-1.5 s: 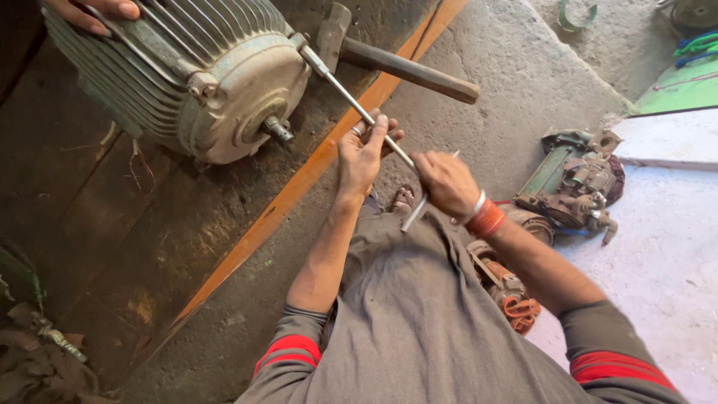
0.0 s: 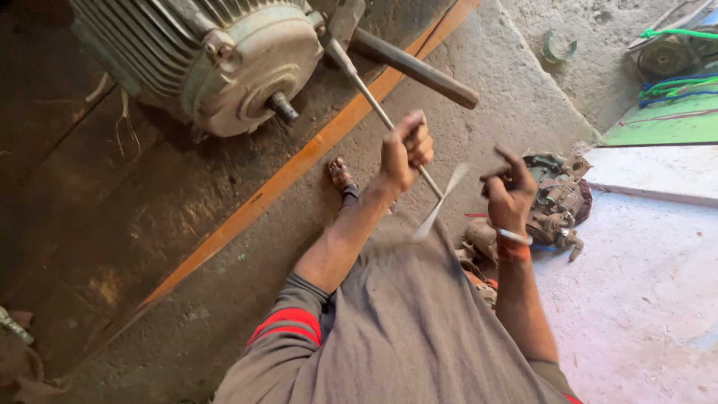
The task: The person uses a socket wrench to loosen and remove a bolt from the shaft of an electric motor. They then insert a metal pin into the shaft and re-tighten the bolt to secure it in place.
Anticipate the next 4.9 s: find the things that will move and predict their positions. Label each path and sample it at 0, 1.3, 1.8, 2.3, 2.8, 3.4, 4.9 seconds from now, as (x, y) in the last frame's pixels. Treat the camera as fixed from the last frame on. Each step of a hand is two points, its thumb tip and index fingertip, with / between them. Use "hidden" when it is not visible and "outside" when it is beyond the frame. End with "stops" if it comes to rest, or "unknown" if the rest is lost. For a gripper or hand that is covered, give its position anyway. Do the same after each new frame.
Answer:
T-handle socket wrench: (387, 121) (142, 188) (147, 176) (169, 179) stops
small metal bolt: hidden (333, 10) (332, 8) outside (333, 12) outside outside
left hand: (414, 117)/(413, 129) (156, 178)/(157, 184) (156, 178)/(145, 179) (205, 152)/(202, 153) (301, 84)/(298, 82) (307, 82)/(303, 90) (316, 79)/(304, 87)
right hand: (491, 179)/(493, 149) (341, 7)/(344, 10) (344, 11)/(340, 17) (334, 10)/(335, 17) (344, 26)/(348, 22) (393, 10)/outside outside

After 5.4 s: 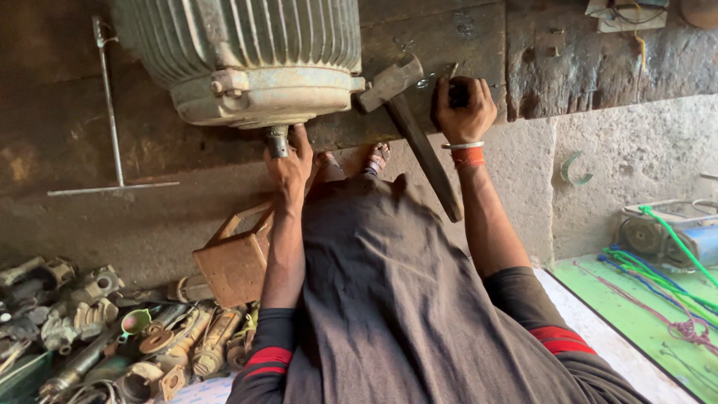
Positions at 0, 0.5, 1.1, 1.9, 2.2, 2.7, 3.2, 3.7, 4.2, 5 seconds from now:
small metal bolt: (453, 71) (454, 72) (453, 73) (457, 69) (436, 50) stops
small metal bolt: hidden hidden hidden hidden (362, 135) (370, 112) (353, 83) (346, 87) (331, 78) (331, 77)
left hand: (302, 124)/(289, 119) (305, 132)/(293, 124) (310, 122)/(292, 118) (331, 134)/(328, 137) (367, 156)/(381, 153) (363, 162)/(368, 131) (301, 172)/(307, 153) (133, 103)/(137, 94) (209, 133)/(203, 126) (202, 147)/(202, 136)
right hand: (445, 79)/(453, 85) (447, 80)/(455, 86) (448, 78)/(458, 84) (455, 76)/(466, 77) (393, 177)/(393, 146) (373, 144)/(376, 126) (353, 102)/(360, 86) (361, 90)/(342, 108) (341, 85)/(327, 103) (351, 83)/(346, 92)

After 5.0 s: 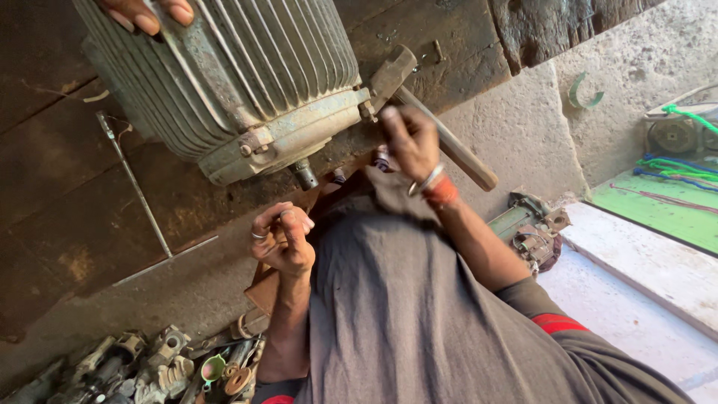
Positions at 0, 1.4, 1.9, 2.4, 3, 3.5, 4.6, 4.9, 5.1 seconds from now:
left hand: (289, 215)/(285, 206) (275, 103)/(262, 107) (268, 95)/(259, 95) (323, 116)/(315, 122) (343, 146)/(328, 154) (350, 150)/(332, 156) (357, 148)/(339, 153) (350, 149)/(328, 153) (288, 136)/(273, 142)
right hand: (391, 111)/(386, 120) (318, 165)/(324, 143) (316, 159)/(323, 138) (334, 151)/(343, 133) (327, 152)/(338, 130) (322, 149)/(335, 132) (334, 144)/(342, 124) (341, 141)/(350, 125) (348, 144)/(358, 128)

